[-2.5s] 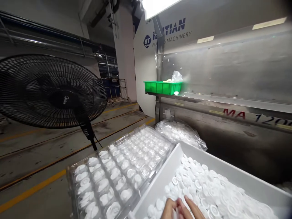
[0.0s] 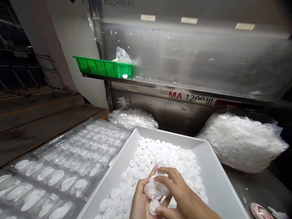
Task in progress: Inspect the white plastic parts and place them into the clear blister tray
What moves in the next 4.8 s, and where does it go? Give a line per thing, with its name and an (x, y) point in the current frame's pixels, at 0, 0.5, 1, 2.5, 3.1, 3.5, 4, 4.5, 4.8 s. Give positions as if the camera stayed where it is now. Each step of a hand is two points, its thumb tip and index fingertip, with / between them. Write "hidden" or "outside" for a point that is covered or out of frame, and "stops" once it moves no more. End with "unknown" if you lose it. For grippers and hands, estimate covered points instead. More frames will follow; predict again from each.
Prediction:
handful of white plastic discs: (154, 193) (158, 197) stops
right hand: (161, 212)/(153, 183) (165, 200)/(156, 185) (166, 189)/(161, 181) (172, 194)/(165, 187) (169, 192)/(168, 185) (171, 184)/(170, 182) (174, 187)/(172, 188) (171, 187)/(169, 183) (172, 189)/(169, 183)

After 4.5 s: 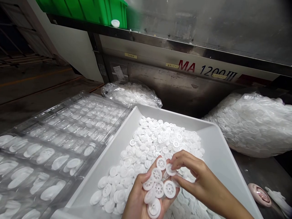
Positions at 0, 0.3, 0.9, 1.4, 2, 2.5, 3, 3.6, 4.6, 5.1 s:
handful of white plastic discs: (158, 186) (159, 186) (158, 185) (157, 185) (156, 184) (156, 184) (154, 184) (155, 184) (153, 179) (152, 180)
left hand: (156, 169)/(161, 160) (158, 169)/(161, 158) (157, 169)/(160, 158) (153, 170)/(157, 159) (152, 169)/(158, 159) (151, 168)/(158, 159) (148, 170)/(156, 159) (149, 169)/(155, 160) (149, 169)/(151, 156) (146, 168)/(151, 155)
right hand: (176, 177)/(173, 174) (177, 180)/(175, 175) (170, 183)/(170, 169) (173, 182)/(170, 166) (173, 179)/(169, 164) (169, 181)/(166, 163) (174, 174)/(175, 172) (170, 182)/(166, 171) (171, 194)/(164, 190) (174, 189)/(169, 189)

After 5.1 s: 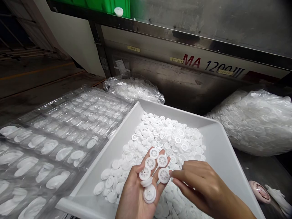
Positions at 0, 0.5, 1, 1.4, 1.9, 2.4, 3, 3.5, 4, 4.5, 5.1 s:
handful of white plastic discs: (154, 173) (159, 175) (159, 177) (158, 176) (157, 176) (157, 173) (158, 174) (158, 176) (159, 178) (159, 179) (163, 183)
left hand: (148, 161)/(153, 149) (156, 165)/(160, 151) (152, 165)/(155, 151) (152, 166)/(152, 152) (150, 165)/(153, 150) (150, 163)/(156, 151) (153, 167)/(162, 157) (151, 166)/(165, 155) (152, 167)/(166, 155) (153, 170)/(166, 155) (156, 169)/(168, 154)
right hand: (177, 182)/(172, 182) (161, 195)/(155, 190) (171, 193)/(164, 196) (169, 193)/(164, 197) (164, 195)/(160, 195) (163, 194)/(157, 195) (159, 194)/(153, 185) (162, 200)/(156, 190) (164, 204)/(158, 203) (169, 200)/(160, 201) (164, 201)/(160, 180)

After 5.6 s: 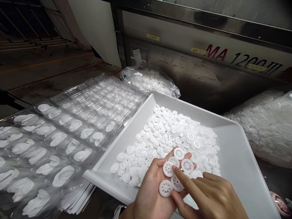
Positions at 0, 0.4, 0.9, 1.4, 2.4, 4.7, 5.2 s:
handful of white plastic discs: (176, 171) (176, 173) (177, 174) (177, 174) (176, 174) hidden (198, 179)
left hand: (169, 157)/(182, 147) (171, 159)/(179, 151) (171, 156)/(179, 151) (167, 156)/(175, 150) (166, 156)/(172, 152) unknown
right hand: (177, 187)/(174, 169) (183, 185)/(175, 169) (187, 176)/(181, 170) (209, 147)/(208, 155) (196, 148)/(191, 154) outside (218, 170)/(198, 146)

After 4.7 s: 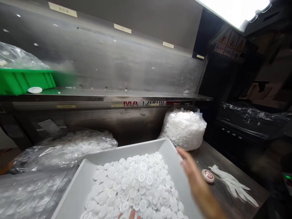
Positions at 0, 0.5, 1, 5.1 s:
right hand: (179, 157)/(175, 146) outside/(127, 212) outside/(136, 205) unknown

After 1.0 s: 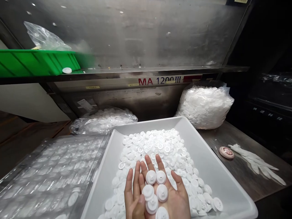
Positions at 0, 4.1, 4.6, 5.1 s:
handful of white plastic discs: (155, 193) hidden hidden (155, 163)

